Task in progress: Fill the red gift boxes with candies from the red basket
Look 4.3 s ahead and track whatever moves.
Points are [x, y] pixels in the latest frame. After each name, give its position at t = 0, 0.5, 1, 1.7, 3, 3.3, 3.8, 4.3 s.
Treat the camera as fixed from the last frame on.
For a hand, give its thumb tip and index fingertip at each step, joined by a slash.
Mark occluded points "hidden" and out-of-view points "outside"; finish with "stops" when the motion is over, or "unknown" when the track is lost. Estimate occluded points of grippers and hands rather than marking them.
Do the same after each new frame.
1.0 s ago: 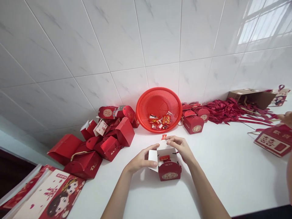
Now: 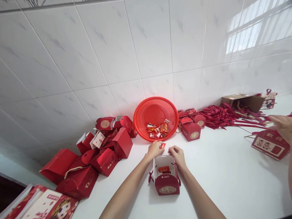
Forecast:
open red gift box with ribbon: [166, 178] [166, 178] [166, 178] [166, 178] [166, 178] [166, 178] [166, 181] [162, 182]
small orange-red candy: [162, 145] [153, 129] hidden hidden hidden hidden hidden hidden
small red wrapped candy: hidden hidden hidden hidden [160, 131] [155, 135] [158, 164] hidden
left hand: [163, 149]/[163, 145] [155, 133]/[157, 130] [167, 130]/[160, 122] [154, 125]/[157, 121] [161, 133]/[163, 132] [158, 135]/[159, 133] [159, 166]/[164, 165] [153, 171]/[158, 164]
right hand: [168, 147]/[170, 152] [166, 148]/[167, 154] [166, 148]/[167, 153] [166, 149]/[167, 153] [166, 149]/[167, 153] [167, 149]/[167, 153] [166, 150]/[168, 155] [165, 151]/[167, 156]

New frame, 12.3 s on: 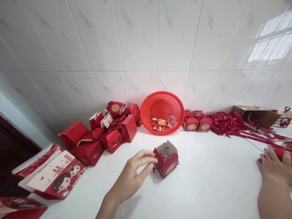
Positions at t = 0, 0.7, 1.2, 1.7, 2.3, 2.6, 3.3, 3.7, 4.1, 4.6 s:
left hand: [154, 166]/[159, 167] [158, 153]/[163, 144] [155, 161]/[160, 143] [153, 164]/[159, 143] [148, 151]/[156, 139] [156, 133]/[158, 131] [164, 126]/[167, 120] [160, 119]/[163, 115] [161, 123]/[163, 122] [162, 127]/[166, 123]
right hand: outside/[286, 143] [278, 158]/[242, 146] [174, 150]/[171, 145] [174, 155]/[173, 146] [178, 135]/[171, 136] [168, 130]/[167, 137] [166, 131]/[165, 137] [166, 130]/[166, 137] [166, 130]/[166, 137] [170, 130]/[169, 134]

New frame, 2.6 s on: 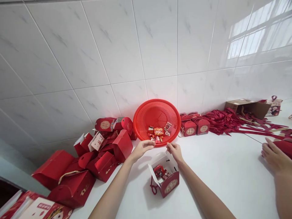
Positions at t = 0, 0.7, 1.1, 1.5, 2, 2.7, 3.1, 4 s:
handful of red wrapped candies: hidden hidden hidden hidden hidden [163, 134] [159, 135] [166, 149]
left hand: [154, 147]/[156, 144] [162, 135]/[164, 128] [156, 128]/[159, 123] [158, 132]/[160, 132] [160, 137]/[164, 132] [165, 136]/[166, 133] [164, 135]/[162, 135] [149, 143]/[151, 139]
right hand: [167, 141]/[168, 148] [165, 141]/[165, 148] [165, 141]/[166, 148] [164, 141]/[166, 148] [169, 139]/[168, 144] [169, 141]/[168, 143] [170, 139]/[170, 142] [163, 143]/[162, 148]

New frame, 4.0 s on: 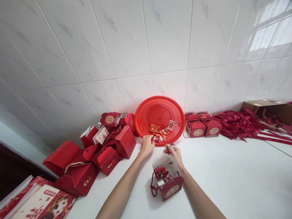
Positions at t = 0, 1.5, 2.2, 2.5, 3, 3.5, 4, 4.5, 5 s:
round red plastic basket: [160, 120] [160, 120] [159, 120] [160, 124] [162, 132] [164, 137] stops
handful of red wrapped candies: [169, 149] [167, 149] [177, 151] [177, 151] [188, 152] [187, 155] [187, 155] [186, 156] [190, 155]
left hand: [152, 140]/[155, 137] [165, 149]/[163, 145] [148, 140]/[141, 135] unknown
right hand: [167, 143]/[165, 147] [169, 146]/[167, 150] [173, 145]/[176, 145] [175, 145]/[177, 144] [191, 142]/[188, 145] [189, 145]/[185, 148] [188, 146]/[186, 150] [187, 147]/[185, 150] [191, 147]/[189, 151]

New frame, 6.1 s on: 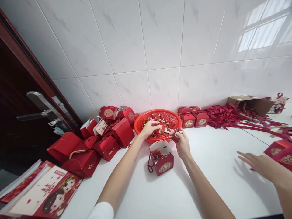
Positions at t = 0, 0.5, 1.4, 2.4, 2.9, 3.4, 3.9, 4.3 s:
red and white snack packet: [168, 130] [172, 131] [173, 132] [174, 132] stops
dark red patterned candy packet: [130, 146] [130, 146] [140, 144] hidden hidden hidden hidden hidden
left hand: [163, 127]/[161, 127] [172, 129]/[170, 128] [141, 149]/[143, 145] [157, 138]/[160, 139] [159, 138]/[164, 137] [159, 138]/[158, 137] [156, 127]/[157, 124] [158, 140]/[161, 138]

